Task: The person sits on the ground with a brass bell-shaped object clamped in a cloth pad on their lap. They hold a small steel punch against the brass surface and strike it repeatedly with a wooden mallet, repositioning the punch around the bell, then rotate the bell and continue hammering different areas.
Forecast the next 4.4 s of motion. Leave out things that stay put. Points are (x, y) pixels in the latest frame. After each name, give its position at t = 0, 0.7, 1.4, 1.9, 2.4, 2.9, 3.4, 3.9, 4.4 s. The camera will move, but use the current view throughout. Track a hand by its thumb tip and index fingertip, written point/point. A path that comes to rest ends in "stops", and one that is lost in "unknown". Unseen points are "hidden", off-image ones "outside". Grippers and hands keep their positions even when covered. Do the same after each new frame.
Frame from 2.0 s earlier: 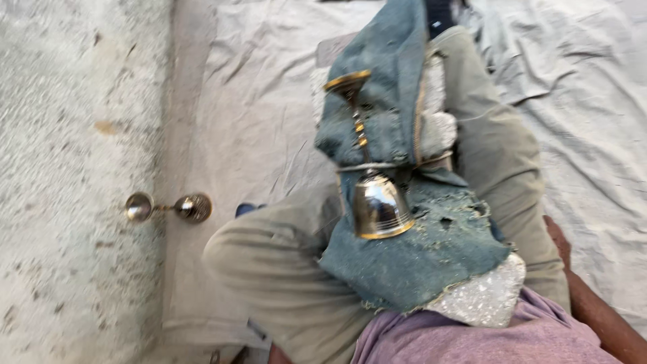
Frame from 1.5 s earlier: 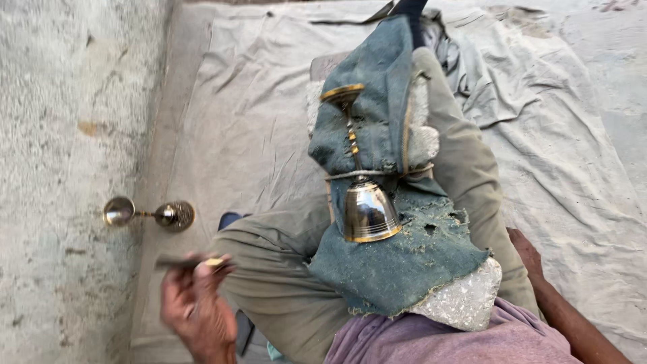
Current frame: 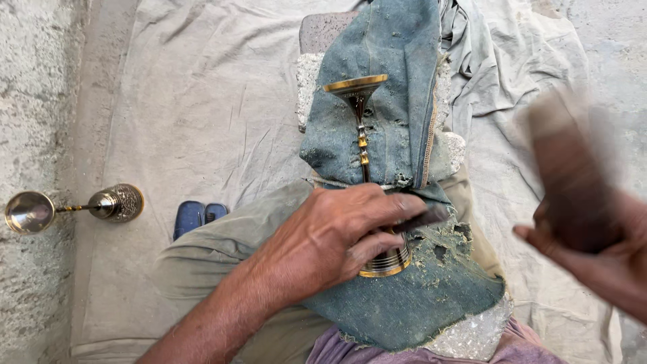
small steel punch: (421, 219) (378, 199) (343, 202) (349, 204) (409, 210) (452, 257) (437, 267) (416, 201) (434, 241)
wooden stick mallet: (568, 174) (479, 129) (640, 160) (412, 132) (525, 167) (597, 253) (536, 245) (598, 201) (646, 244)
left hand: (399, 248)/(419, 203) (387, 230)/(371, 189) (372, 225)/(354, 203) (376, 224)/(350, 201) (403, 236)/(403, 196) (412, 258)/(449, 246) (403, 261)/(437, 256) (407, 238)/(427, 195) (404, 250)/(448, 228)
right hand: (526, 242)/(536, 226) (534, 193)/(542, 164) (553, 207)/(573, 192) (539, 126)/(488, 102) (575, 209)/(570, 180) (530, 244)/(545, 237) (539, 248)/(556, 228) (539, 263)/(562, 238) (558, 259)/(579, 232)

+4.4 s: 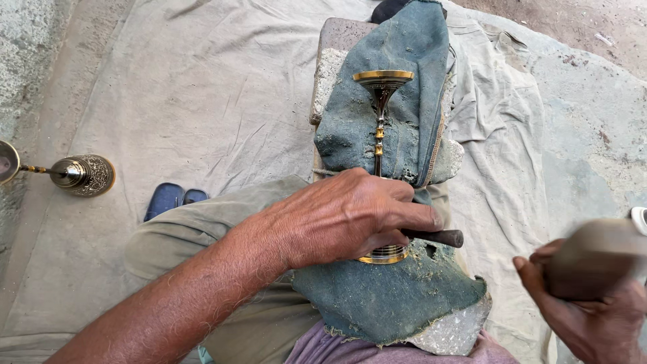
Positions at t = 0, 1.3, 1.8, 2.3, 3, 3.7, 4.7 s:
small steel punch: (433, 236) (356, 198) (329, 204) (425, 190) (433, 220) (355, 182) (352, 187)
wooden stick mallet: (594, 261) (415, 147) (391, 152) (548, 187) (580, 239) (445, 60) (386, 95)
left hand: (402, 244)/(447, 224) (369, 225)/(353, 193) (356, 215)/(336, 205) (408, 223)/(426, 176) (405, 236)/(440, 209) (373, 208)/(356, 176) (374, 207)/(353, 180)
right hand: (522, 272)/(540, 248) (473, 159)/(437, 108) (480, 168)/(437, 112) (502, 250)/(512, 221) (507, 246)/(516, 232) (491, 145)/(461, 91) (462, 128)/(413, 95)

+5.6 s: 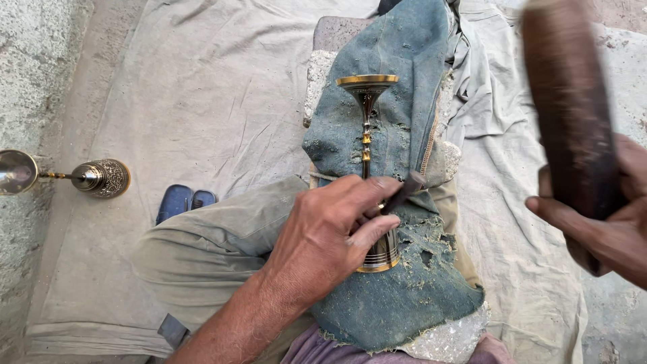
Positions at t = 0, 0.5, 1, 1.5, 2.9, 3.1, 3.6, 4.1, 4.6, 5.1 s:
small steel punch: (402, 193) (433, 240) (397, 196) (334, 207) (430, 210) (443, 233) (449, 255) (438, 267) (397, 226) (337, 210)
wooden stick mallet: (572, 126) (572, 243) (611, 205) (448, 122) (645, 164) (621, 225) (567, 256) (587, 279) (624, 255) (394, 202)
left hand: (394, 224)/(394, 184) (400, 254)/(432, 230) (384, 230)/(392, 197) (365, 220)/(347, 215) (412, 239)/(421, 206) (413, 253)/(434, 229) (411, 264)/(433, 247) (405, 269)/(436, 260) (370, 240)/(383, 226) (342, 234)/(338, 205)
right hand: (532, 208)/(549, 169) (517, 239)/(528, 227) (520, 238)/(538, 223) (536, 155)/(510, 107) (565, 237)/(575, 229) (535, 256)/(550, 238) (535, 262)/(550, 248) (538, 256)/(556, 236) (518, 244)/(537, 235) (433, 270)/(398, 236)

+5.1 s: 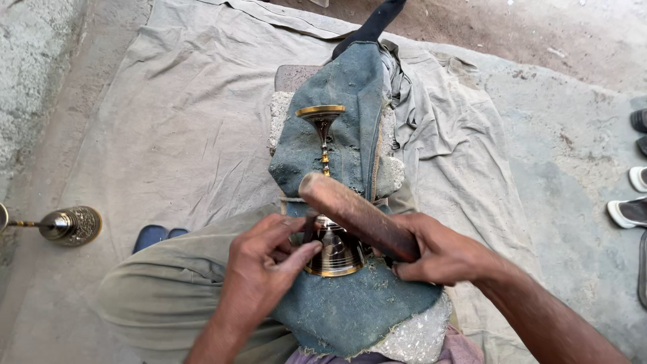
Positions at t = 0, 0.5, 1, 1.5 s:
small steel punch: (308, 229) (274, 223) (276, 218) (262, 220)
wooden stick mallet: (360, 217) (412, 198) (443, 152) (399, 138)
left hand: (314, 251)/(308, 224) (299, 242)/(293, 221) (303, 233)/(288, 212) (291, 233)/(275, 215)
right hand: (402, 276)/(368, 248) (403, 248)/(406, 227) (425, 228)/(425, 176) (403, 220)/(399, 171)

